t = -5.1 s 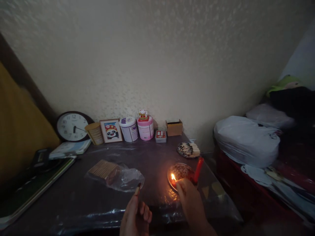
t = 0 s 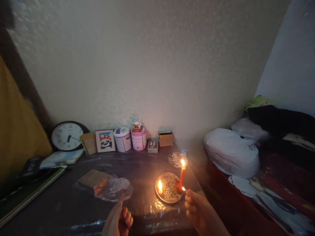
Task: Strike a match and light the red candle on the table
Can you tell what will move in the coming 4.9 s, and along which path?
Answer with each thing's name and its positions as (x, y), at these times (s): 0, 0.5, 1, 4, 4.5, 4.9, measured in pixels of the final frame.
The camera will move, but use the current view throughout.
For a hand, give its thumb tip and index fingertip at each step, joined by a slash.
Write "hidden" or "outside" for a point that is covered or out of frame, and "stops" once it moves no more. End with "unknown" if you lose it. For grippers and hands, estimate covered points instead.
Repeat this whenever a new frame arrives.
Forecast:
wooden matchstick: (185, 190) (177, 197) (176, 197) hidden hidden hidden
small brown matchbox: (122, 197) (122, 197) (124, 196) hidden hidden (166, 215)
left hand: (125, 200)/(125, 192) (125, 200)/(125, 196) (126, 200)/(126, 202) unknown
right hand: (185, 193)/(186, 204) (182, 195)/(184, 208) (181, 197)/(182, 210) (202, 153)/(201, 158) (168, 208)/(169, 226) (167, 214)/(165, 218)

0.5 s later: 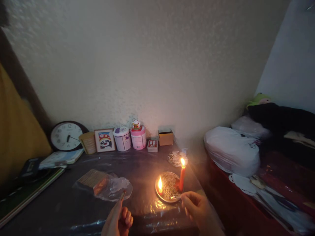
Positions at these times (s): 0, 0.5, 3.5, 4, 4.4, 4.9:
small brown matchbox: (122, 197) (123, 196) hidden hidden (166, 214) (167, 220)
right hand: (182, 194)/(185, 207) (182, 197)/(182, 209) (202, 152)/(202, 157) (168, 207)/(169, 225) (167, 213)/(166, 217) (170, 215)/(168, 209)

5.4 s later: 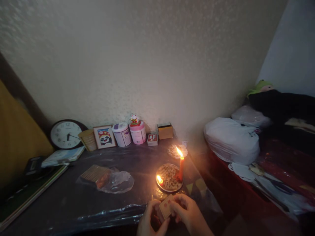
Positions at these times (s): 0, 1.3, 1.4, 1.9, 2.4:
left hand: (166, 216)/(163, 207) (163, 214)/(161, 200) (162, 214)/(160, 199) (166, 214)/(162, 198) (169, 217)/(167, 202)
right hand: (169, 201)/(172, 205) (173, 197)/(174, 203) (175, 195)/(175, 202) (172, 197)/(174, 198) (167, 215)/(161, 217)

